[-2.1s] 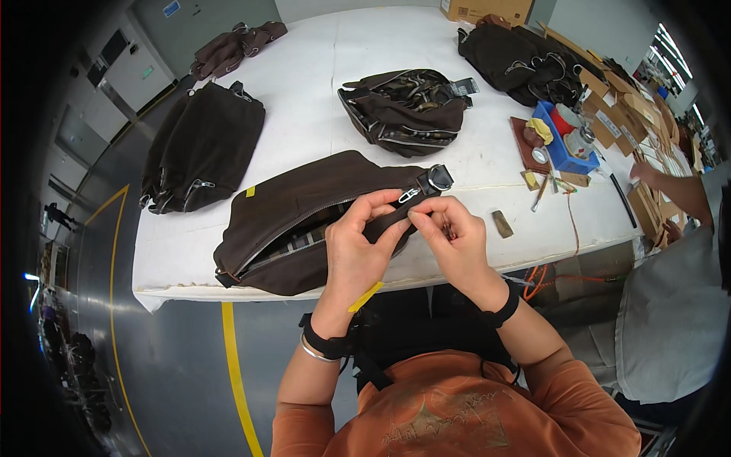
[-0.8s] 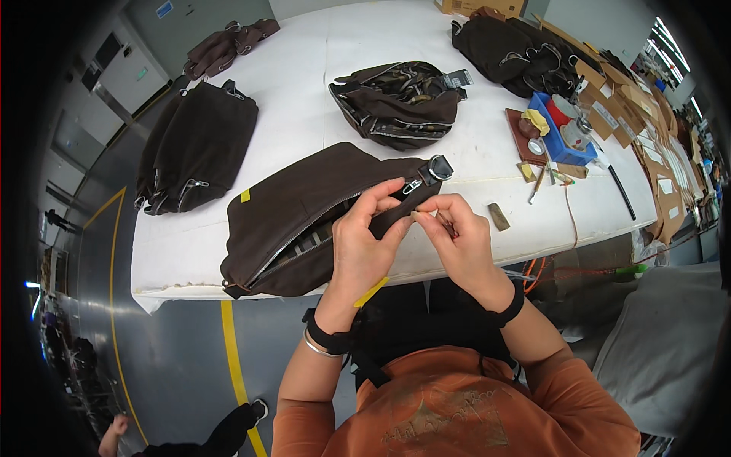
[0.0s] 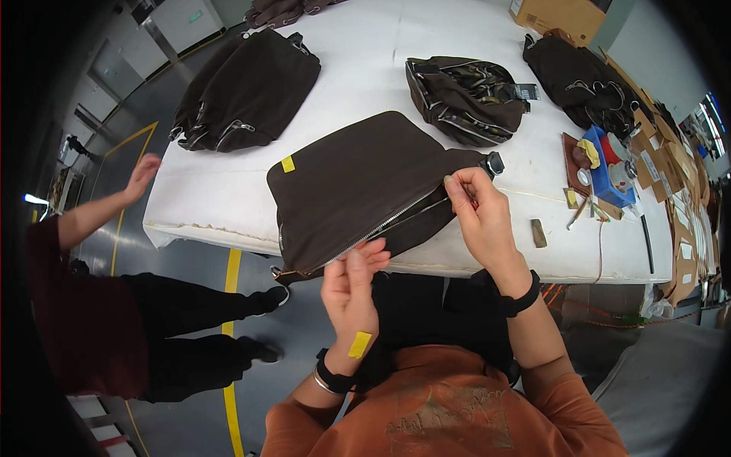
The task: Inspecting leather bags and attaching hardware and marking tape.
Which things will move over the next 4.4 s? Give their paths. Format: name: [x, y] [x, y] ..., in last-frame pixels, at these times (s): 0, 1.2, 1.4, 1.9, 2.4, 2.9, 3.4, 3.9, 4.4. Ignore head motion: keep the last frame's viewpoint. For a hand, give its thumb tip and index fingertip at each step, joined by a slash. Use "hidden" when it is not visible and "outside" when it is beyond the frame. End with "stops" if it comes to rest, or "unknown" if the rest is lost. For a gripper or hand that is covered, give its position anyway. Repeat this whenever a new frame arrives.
dark brown flap bag with gold label: [363, 192] [388, 179] [388, 179] [390, 179] [396, 179] [404, 176] [392, 173] [392, 181] [386, 189]
red thread snips: [471, 197] [398, 218] [414, 226] [435, 250] [441, 255] hidden hidden hidden [436, 253]
left hand: [359, 254]/[368, 239] [373, 231]/[386, 229] [374, 232]/[389, 231] [384, 236]/[393, 226] [386, 241]/[398, 234] [363, 240]/[373, 233] [355, 235]/[366, 228] [375, 248]/[385, 241] [387, 267]/[383, 260]
right hand: [446, 186]/[453, 185] [401, 237]/[387, 215] [402, 240]/[385, 219] [411, 240]/[398, 219] [406, 243]/[404, 212] [378, 237]/[383, 224] [365, 240]/[374, 221] [384, 246]/[393, 235] [413, 243]/[418, 242]

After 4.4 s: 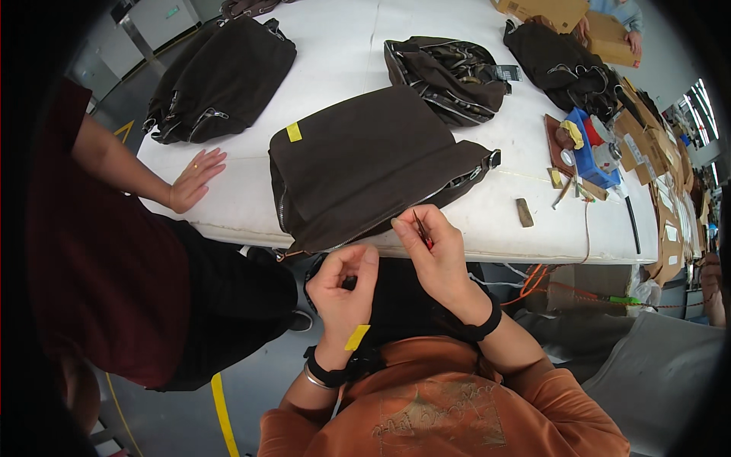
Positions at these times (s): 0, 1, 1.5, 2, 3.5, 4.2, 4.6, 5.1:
dark brown flap bag with gold label: [368, 169] [371, 169] [370, 170] [369, 169] [384, 166] stops
red thread snips: [424, 233] [403, 245] [392, 245] [390, 245] [542, 207] stops
left hand: [370, 252]/[366, 245] [357, 239]/[359, 243] [357, 242]/[361, 248] [360, 242]/[364, 248] [313, 232]/[322, 242] [344, 239]/[347, 224] [350, 242]/[348, 237] [334, 247]/[335, 237]
right hand: [398, 225]/[403, 224] [391, 252]/[396, 226] [386, 249]/[390, 235] [384, 249]/[387, 238] [376, 234]/[368, 239] [368, 233]/[369, 236] [368, 238]/[369, 238] [366, 239]/[362, 246]

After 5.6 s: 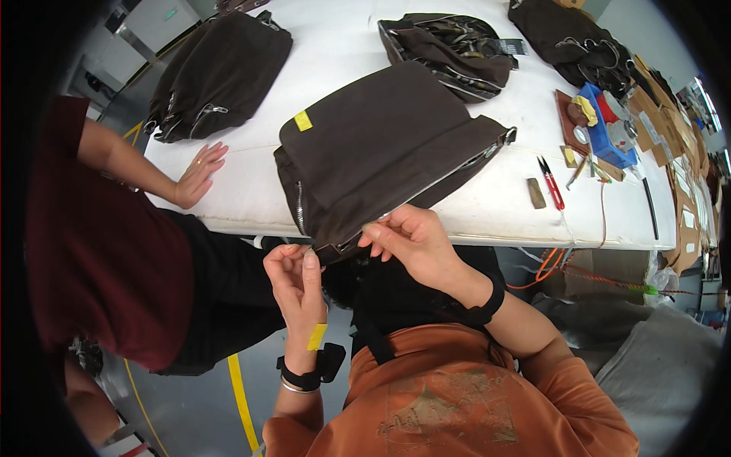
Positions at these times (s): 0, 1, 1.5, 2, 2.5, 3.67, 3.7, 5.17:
dark brown flap bag with gold label: [384, 149] [376, 146] [388, 154] [425, 155] [423, 155] [386, 179] [387, 179] [410, 154]
left hand: [305, 255]/[298, 247] [242, 210]/[238, 201] [235, 202]/[237, 193] [294, 205]/[310, 197] [287, 213]/[312, 209] [300, 184]/[294, 198] [302, 183]/[294, 197] [286, 186]/[267, 170]
right hand: [370, 228]/[364, 232] [512, 145]/[502, 133] [532, 156]/[516, 147] [570, 155]/[555, 145] [566, 166]/[552, 157] [472, 161]/[475, 158] [470, 163]/[474, 160] [533, 170]/[527, 160]

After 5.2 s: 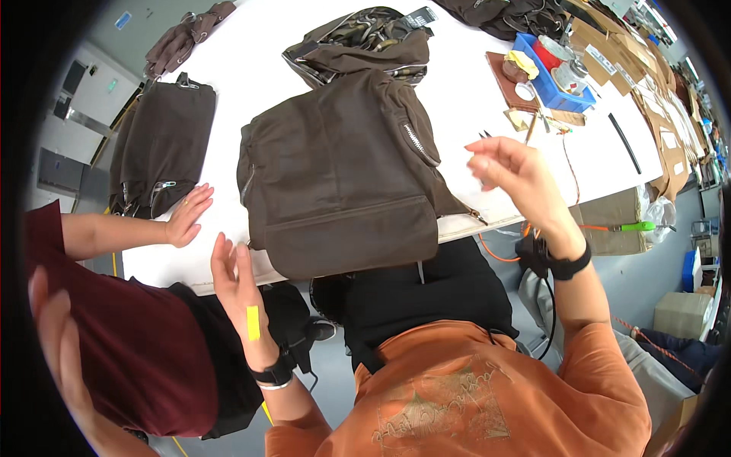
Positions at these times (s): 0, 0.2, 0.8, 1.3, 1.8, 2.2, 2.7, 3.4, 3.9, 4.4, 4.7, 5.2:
dark brown flap bag with gold label: [340, 177] [341, 177] [331, 195] [326, 210] [323, 216] [277, 175] [335, 169] [340, 185] stops
yellow marking tape piece: [232, 170] [232, 170] [232, 170] [232, 170] [232, 170] [232, 170] [232, 170] [232, 170] [232, 170] [232, 170] [232, 170] [413, 219]
left hand: [240, 242]/[223, 229] [264, 268]/[249, 255] [322, 290]/[367, 283] [288, 292]/[328, 262] [267, 266]/[293, 237] [243, 178]/[248, 149] [379, 259]/[379, 241] [349, 302]/[347, 289] [327, 289]/[323, 282] [315, 250]/[306, 240] [315, 247]/[305, 231] [345, 243]/[338, 232]
right hand: [472, 153]/[467, 140] [454, 206]/[454, 184] [425, 249]/[427, 210] [419, 257]/[417, 225] [406, 257]/[406, 232] [345, 249]/[335, 243] [391, 284]/[377, 283] [458, 236]/[433, 212] [432, 231]/[432, 217] [428, 207]/[436, 198] [432, 203]/[436, 193] [442, 218]/[428, 208]

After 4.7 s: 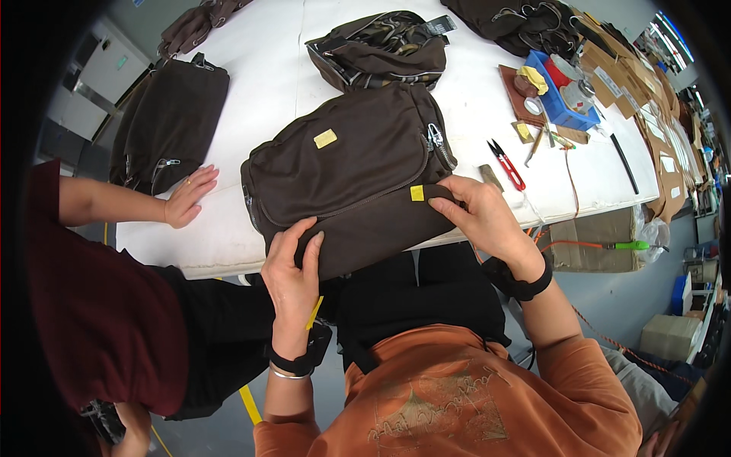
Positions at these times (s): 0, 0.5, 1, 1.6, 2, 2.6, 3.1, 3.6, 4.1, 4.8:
yellow marking tape piece: [417, 193] [423, 210] [415, 221] [409, 228] [405, 239] [412, 229] [419, 215] [416, 204] [422, 197] [438, 249]
left hand: [317, 238]/[309, 221] [350, 234]/[344, 222] [398, 211]/[406, 233] [394, 217]/[403, 236] [392, 213]/[399, 235] [390, 210]/[403, 231] [390, 209]/[404, 228] [390, 205]/[411, 216] [283, 257]/[282, 246] [326, 284]/[308, 287]
right hand: [438, 203]/[442, 195] [446, 219]/[434, 207] [445, 236]/[434, 223] [421, 226]/[417, 214] [413, 261]/[414, 254] [424, 238]/[431, 228] [420, 226]/[423, 202] [420, 214]/[421, 201] [427, 206]/[428, 196] [442, 253]/[442, 250]

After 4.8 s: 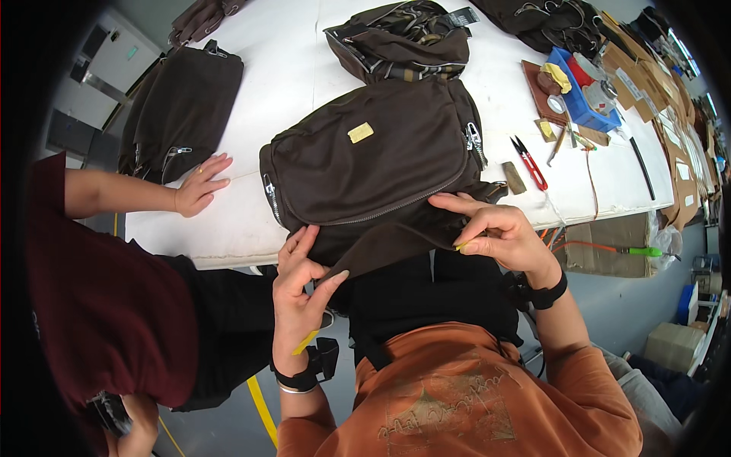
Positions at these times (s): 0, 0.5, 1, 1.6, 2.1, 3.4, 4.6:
yellow marking tape piece: [460, 247] [467, 211] [463, 193] [446, 200] stops
left hand: [343, 278]/[324, 280] [328, 254]/[316, 257] [327, 235]/[314, 234] [322, 227]/[276, 214] [286, 194]/[260, 182] [440, 176]/[459, 142] [432, 149]/[447, 134]
right hand: [465, 252]/[465, 248] [468, 208]/[462, 211] [455, 193]/[455, 188] [467, 157]/[478, 140] [470, 167]/[478, 148] [464, 175]/[469, 165] [438, 154]/[448, 144]

